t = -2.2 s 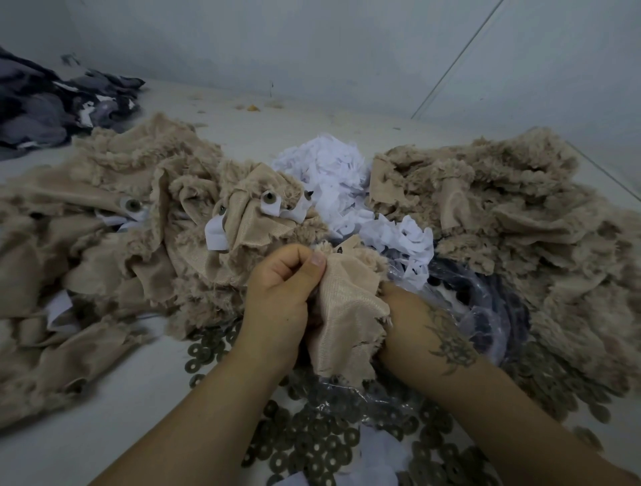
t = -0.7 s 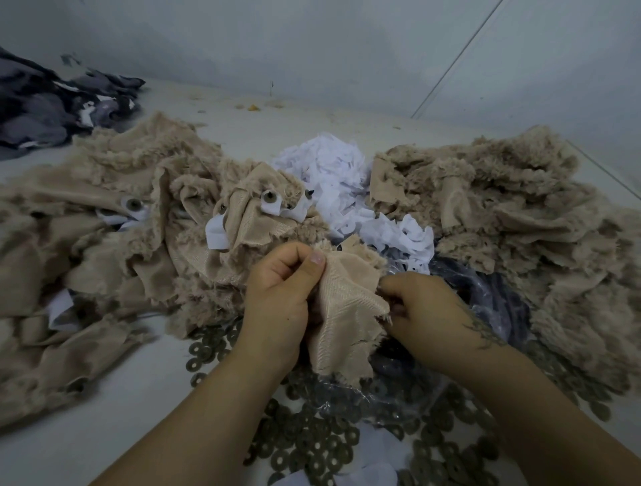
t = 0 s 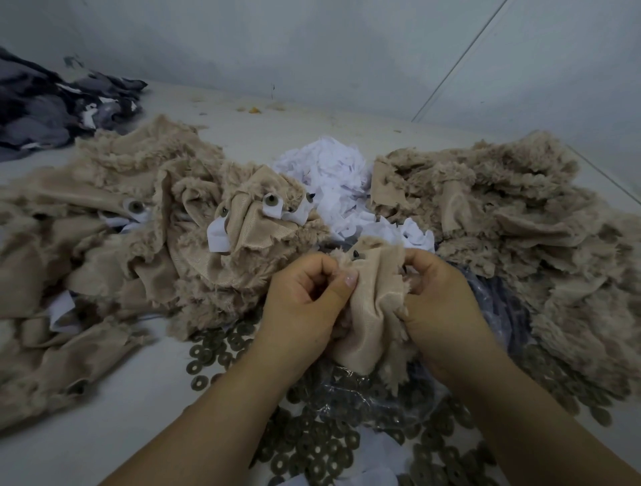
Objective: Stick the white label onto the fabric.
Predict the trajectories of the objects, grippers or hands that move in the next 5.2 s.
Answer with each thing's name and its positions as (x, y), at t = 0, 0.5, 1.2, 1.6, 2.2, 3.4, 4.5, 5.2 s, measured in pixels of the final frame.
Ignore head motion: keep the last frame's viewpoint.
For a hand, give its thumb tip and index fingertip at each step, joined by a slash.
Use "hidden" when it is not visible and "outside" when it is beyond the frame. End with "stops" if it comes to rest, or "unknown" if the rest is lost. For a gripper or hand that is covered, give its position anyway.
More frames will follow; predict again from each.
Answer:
beige furry fabric piece: (375, 311) (373, 319) (375, 326) (368, 325) (372, 329) (364, 321) (354, 341) (345, 352)
white label strip: hidden hidden hidden hidden hidden (347, 226) (321, 256) (341, 276)
left hand: (349, 272)/(348, 293) (358, 279)/(348, 295) (356, 286)/(353, 301) (335, 275)/(341, 275) (378, 229)/(386, 234) (336, 214)/(336, 225) (327, 273)/(324, 282) (325, 277)/(341, 273)
right hand: (364, 289)/(368, 260) (372, 298)/(360, 257) (363, 284)/(368, 253) (364, 292)/(376, 242) (378, 286)/(401, 230) (357, 272)/(365, 215) (346, 306)/(352, 216) (335, 315)/(329, 300)

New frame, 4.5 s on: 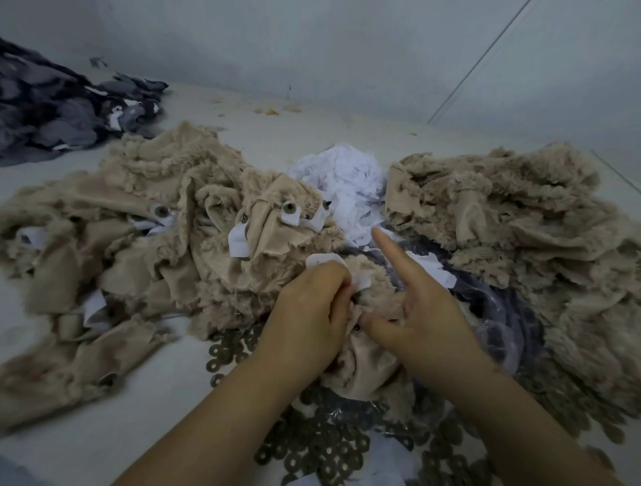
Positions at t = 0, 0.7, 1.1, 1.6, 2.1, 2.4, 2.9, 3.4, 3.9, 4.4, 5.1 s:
beige furry fabric piece: (367, 349) (357, 358) (356, 362) (357, 351) (360, 356) (358, 365) (358, 358) (351, 369) (359, 349) (360, 349) (357, 353)
white label strip: (337, 265) (356, 284) (363, 308) (356, 307) (370, 315) (364, 322) (348, 288) (364, 325) (361, 306) (362, 305) (371, 313)
left hand: (342, 281)/(339, 290) (340, 285)/(355, 282) (356, 300)/(359, 274) (320, 271)/(329, 278) (358, 321)/(358, 314) (343, 320)/(366, 302) (336, 282)/(341, 295) (351, 309)/(368, 297) (359, 304)/(339, 307) (358, 311)/(344, 309) (365, 310)/(371, 304)
right hand: (360, 314)/(367, 228) (349, 322)/(343, 308) (356, 317)/(342, 310) (360, 310)/(354, 308) (356, 314)/(353, 318) (345, 322)/(345, 323) (356, 322)/(349, 319) (344, 330)/(347, 326) (355, 312)/(350, 310) (357, 308)/(352, 304) (343, 318)/(342, 306)

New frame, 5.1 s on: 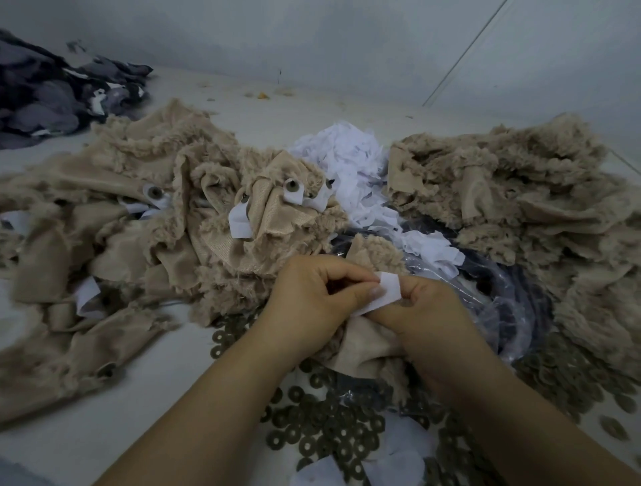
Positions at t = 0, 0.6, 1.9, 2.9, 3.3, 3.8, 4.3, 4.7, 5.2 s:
white label strip: (383, 291) (380, 279) (382, 280) (375, 296) (361, 295) (375, 285) stops
left hand: (376, 288)/(383, 281) (367, 302)/(363, 288) (379, 306)/(352, 303) (375, 314)/(340, 318) (371, 310)/(336, 314) (368, 303)/(356, 309) (366, 294)/(358, 306) (364, 290)/(358, 301) (360, 288)/(348, 305)
right hand: (353, 297)/(351, 286) (358, 288)/(363, 277) (355, 293)/(363, 278) (352, 301)/(352, 276) (368, 290)/(353, 280) (362, 285)/(365, 283) (365, 281)/(370, 273) (364, 279)/(364, 273) (364, 280)/(369, 277)

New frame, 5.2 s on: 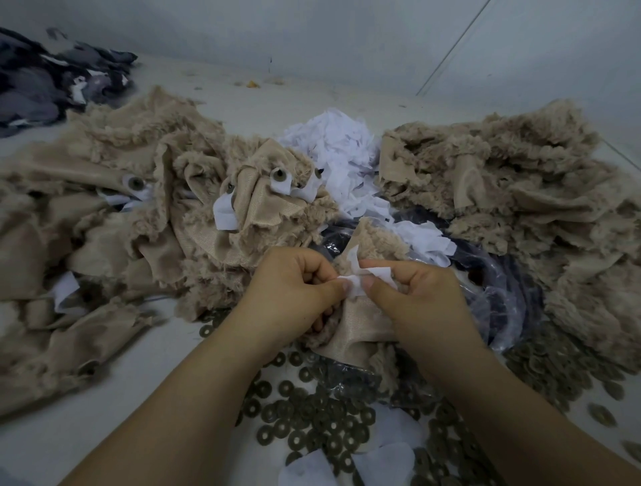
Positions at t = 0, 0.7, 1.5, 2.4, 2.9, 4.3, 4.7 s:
white label strip: (364, 275) (369, 273) (385, 270) (384, 272) (382, 273) (385, 269) (382, 276)
left hand: (350, 280)/(338, 297) (347, 279)/(349, 294) (311, 326)/(302, 320) (288, 330)/(283, 325) (283, 329)/(289, 327) (363, 287)/(360, 281) (365, 296)/(362, 292)
right hand: (354, 271)/(359, 268) (367, 276)/(360, 269) (363, 274)/(364, 277) (362, 276)/(365, 283) (361, 276)/(367, 284) (365, 273)/(359, 275) (364, 274)/(355, 260)

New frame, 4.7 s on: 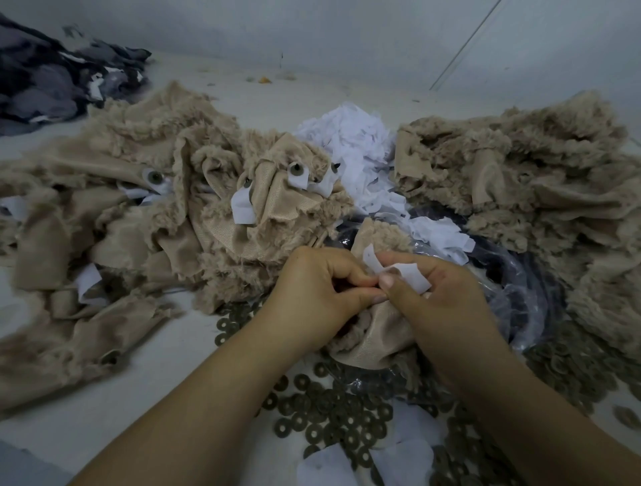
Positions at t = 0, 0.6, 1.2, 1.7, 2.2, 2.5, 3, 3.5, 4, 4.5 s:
beige furry fabric piece: (379, 323) (381, 319) (373, 318) (373, 318) (392, 317) (388, 315) (392, 315) (396, 291) (407, 285) (391, 292)
white label strip: (401, 272) (404, 257) (373, 282) (374, 284) (379, 303) (369, 293) (373, 301) (376, 287) (395, 283) (378, 270)
olive ring washer: hidden (380, 278) hidden hidden hidden (386, 263) (394, 263) (386, 252) hidden hidden
left hand: (383, 291)/(380, 287) (380, 283)/(381, 270) (377, 263)/(371, 262) (373, 267)/(385, 255) (378, 272)/(385, 272) (368, 260)/(377, 263) (372, 261)/(382, 257) (381, 267)/(388, 256) (411, 259)/(399, 254) (382, 251)/(376, 232)
right hand: (382, 269)/(373, 255) (382, 262)/(377, 247) (387, 262)/(374, 252) (382, 260)/(382, 233) (389, 259)/(379, 249) (404, 259)/(396, 243) (403, 235)/(356, 261) (415, 233)/(369, 240) (395, 249)/(373, 256) (379, 256)/(352, 248)

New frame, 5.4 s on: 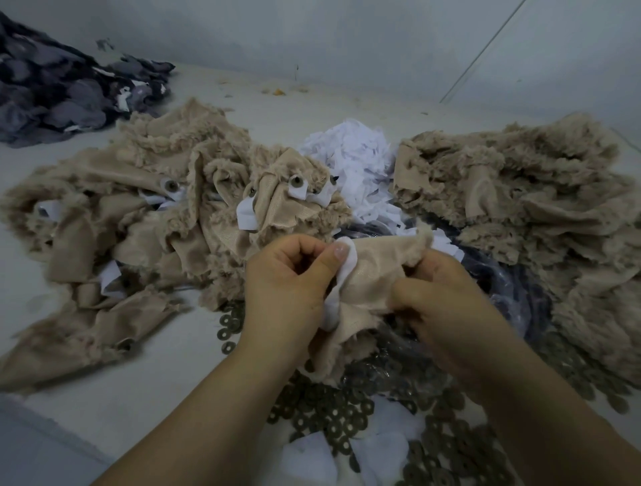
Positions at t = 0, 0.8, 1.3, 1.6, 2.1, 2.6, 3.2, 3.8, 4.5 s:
beige furry fabric piece: (365, 296) (340, 290) (355, 294) (358, 293) (381, 298) (388, 299) (391, 306) (388, 310) (401, 308)
white label strip: (339, 281) (317, 267) (337, 271) (338, 270) (364, 284) (367, 289) (384, 294) (381, 297) (387, 293)
left hand: (342, 240)/(340, 260) (321, 224)/(320, 244) (344, 232)/(342, 247) (345, 232)/(346, 242) (370, 247)/(367, 260) (380, 260)/(375, 252) (368, 253)/(364, 259) (364, 255)/(369, 253) (380, 262)/(374, 257)
right hand: (380, 300)/(359, 274) (400, 308)/(383, 291) (383, 315)/(377, 311) (392, 283)/(383, 282) (373, 278)/(365, 268) (395, 267)/(367, 284) (388, 255)/(369, 260) (394, 253)/(367, 259) (402, 250)/(372, 264)

